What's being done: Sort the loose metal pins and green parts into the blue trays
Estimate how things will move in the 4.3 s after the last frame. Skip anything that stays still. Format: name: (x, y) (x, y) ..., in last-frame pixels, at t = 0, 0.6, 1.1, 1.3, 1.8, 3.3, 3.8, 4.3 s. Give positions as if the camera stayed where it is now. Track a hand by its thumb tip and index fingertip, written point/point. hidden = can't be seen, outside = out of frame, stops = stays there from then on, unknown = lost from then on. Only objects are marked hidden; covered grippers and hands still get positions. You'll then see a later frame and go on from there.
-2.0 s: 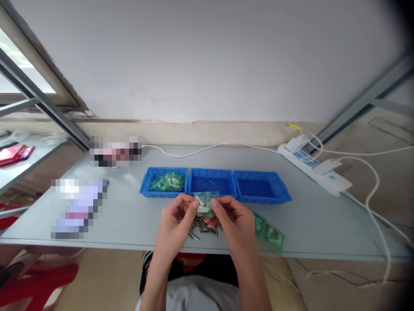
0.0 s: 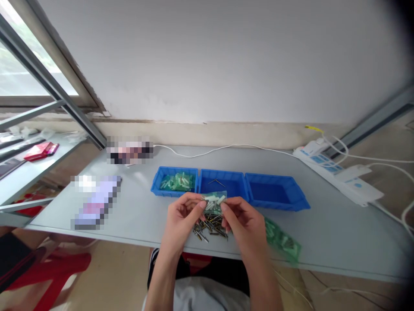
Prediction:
small green bag of parts: (214, 204) (212, 209) (213, 204) (214, 204) (214, 203) (162, 179) (167, 180) (167, 180)
left hand: (208, 201)/(203, 201) (200, 197)/(205, 206) (208, 201)/(203, 194) (209, 201)/(205, 207) (209, 200)/(207, 207) (172, 190)/(169, 183) (172, 191)/(166, 178) (172, 191)/(166, 180)
right hand: (220, 203)/(221, 209) (226, 202)/(220, 203) (221, 203)/(219, 207) (221, 204)/(220, 209) (224, 204)/(221, 206) (234, 201)/(227, 199) (236, 201)/(229, 200) (239, 202)/(232, 200)

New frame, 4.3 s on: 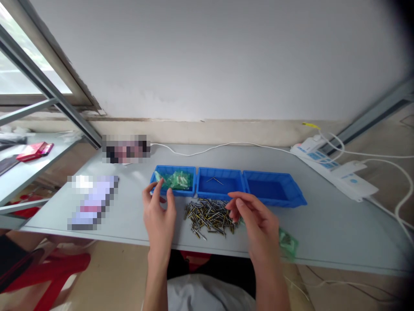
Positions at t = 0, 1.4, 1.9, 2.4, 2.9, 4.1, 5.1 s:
small green bag of parts: (289, 244) hidden (290, 241) (297, 239) (204, 203) (208, 211) (212, 210)
left hand: (169, 189)/(164, 179) (178, 189)/(184, 187) (175, 189)/(181, 187) (180, 190)/(186, 189) (204, 203)/(204, 199) (201, 198)/(194, 221) (208, 200)/(200, 222)
right hand: (237, 199)/(230, 198) (256, 229)/(257, 211) (274, 239)/(280, 218) (286, 241)/(289, 224) (202, 208)/(199, 198) (214, 198)/(220, 222) (213, 202)/(219, 223)

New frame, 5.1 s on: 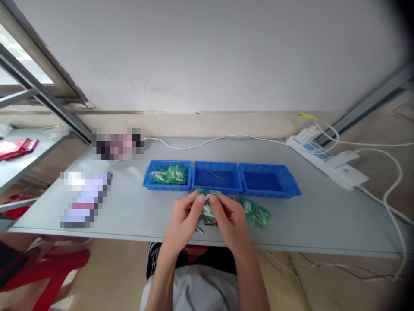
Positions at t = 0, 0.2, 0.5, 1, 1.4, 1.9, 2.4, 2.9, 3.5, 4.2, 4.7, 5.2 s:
small green bag of parts: (208, 204) (205, 203) (206, 202) (216, 197) (210, 189) (211, 191) (204, 193) (162, 174) stops
small green bag of parts: (246, 207) (246, 207) (246, 207) (246, 207) (246, 207) (246, 207) (246, 207) (246, 207) (246, 207) (250, 205) (251, 205) (212, 196)
left hand: (204, 194)/(196, 216) (204, 194)/(194, 216) (205, 191)/(196, 213) (206, 192)/(206, 203) (201, 194)/(206, 199) (206, 191)/(195, 174) (197, 190)/(193, 199) (156, 181)/(147, 173) (164, 181)/(169, 182) (167, 182)/(173, 184) (168, 182)/(173, 184) (206, 193)/(205, 211)
right hand: (209, 196)/(216, 216) (208, 197)/(217, 218) (209, 196)/(217, 217) (222, 190)/(223, 205) (227, 193)/(214, 199) (215, 197)/(222, 192) (214, 196)/(214, 195) (230, 194)/(223, 194) (253, 217)/(255, 201) (255, 213)/(258, 203) (252, 214)/(250, 201) (216, 205)/(213, 193)

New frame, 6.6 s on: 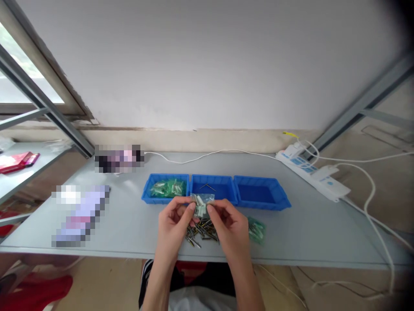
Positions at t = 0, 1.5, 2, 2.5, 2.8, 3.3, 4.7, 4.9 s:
small green bag of parts: (202, 206) (159, 185) stops
small green bag of parts: (256, 231) (256, 231) (256, 231) (256, 231) (256, 231) (256, 231) (198, 210) (202, 210)
left hand: (197, 204)/(193, 203) (157, 196)/(165, 194) (159, 196)/(167, 196) (160, 195)/(168, 196) (159, 196)/(167, 196) (161, 195)/(168, 195) (190, 201)/(188, 210) (193, 203)/(191, 213)

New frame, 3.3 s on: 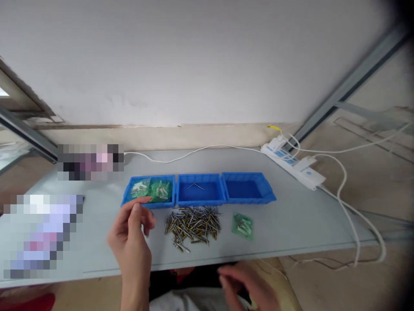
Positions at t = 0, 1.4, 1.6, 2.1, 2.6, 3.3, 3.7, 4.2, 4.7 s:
small green bag of parts: (243, 225) (184, 213) (189, 212) (186, 216) (188, 214) (189, 210) (188, 207) (192, 209) (191, 201)
left hand: (140, 203)/(149, 202) (175, 207)/(173, 216) (178, 208)/(176, 219) (175, 209)/(172, 226) (179, 210)/(177, 225) (178, 206)/(184, 210) (183, 209)/(172, 188) (182, 211)/(185, 217) (187, 208)/(183, 217)
right hand: (225, 273)/(217, 269) (187, 213)/(185, 216) (197, 206)/(195, 218) (193, 211)/(192, 226) (192, 210)/(191, 216) (200, 206)/(195, 208) (200, 208)/(202, 193) (205, 206)/(196, 202) (198, 208)/(200, 196)

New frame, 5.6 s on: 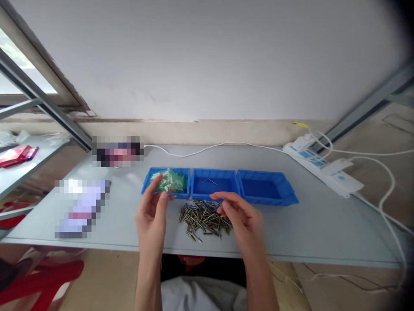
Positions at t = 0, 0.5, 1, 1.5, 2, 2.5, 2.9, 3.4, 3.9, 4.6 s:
thin metal pin: hidden hidden hidden hidden (214, 207) (204, 203) (209, 201) (208, 201) (206, 201) (217, 181)
left hand: (166, 189)/(161, 177) (173, 191)/(169, 179) (171, 192)/(178, 190) (183, 197)/(189, 210) (188, 198)/(194, 209) (205, 202)/(207, 201) (206, 202)/(210, 202) (206, 202)/(209, 203) (204, 201)/(208, 203) (187, 194)/(192, 197)
right hand: (223, 201)/(214, 198) (228, 201)/(219, 198) (225, 204)/(219, 204) (215, 219)/(210, 214) (220, 208)/(219, 212) (211, 201)/(205, 201) (213, 202)/(207, 199) (212, 204)/(208, 200) (209, 203)/(206, 202) (226, 181)/(224, 178)

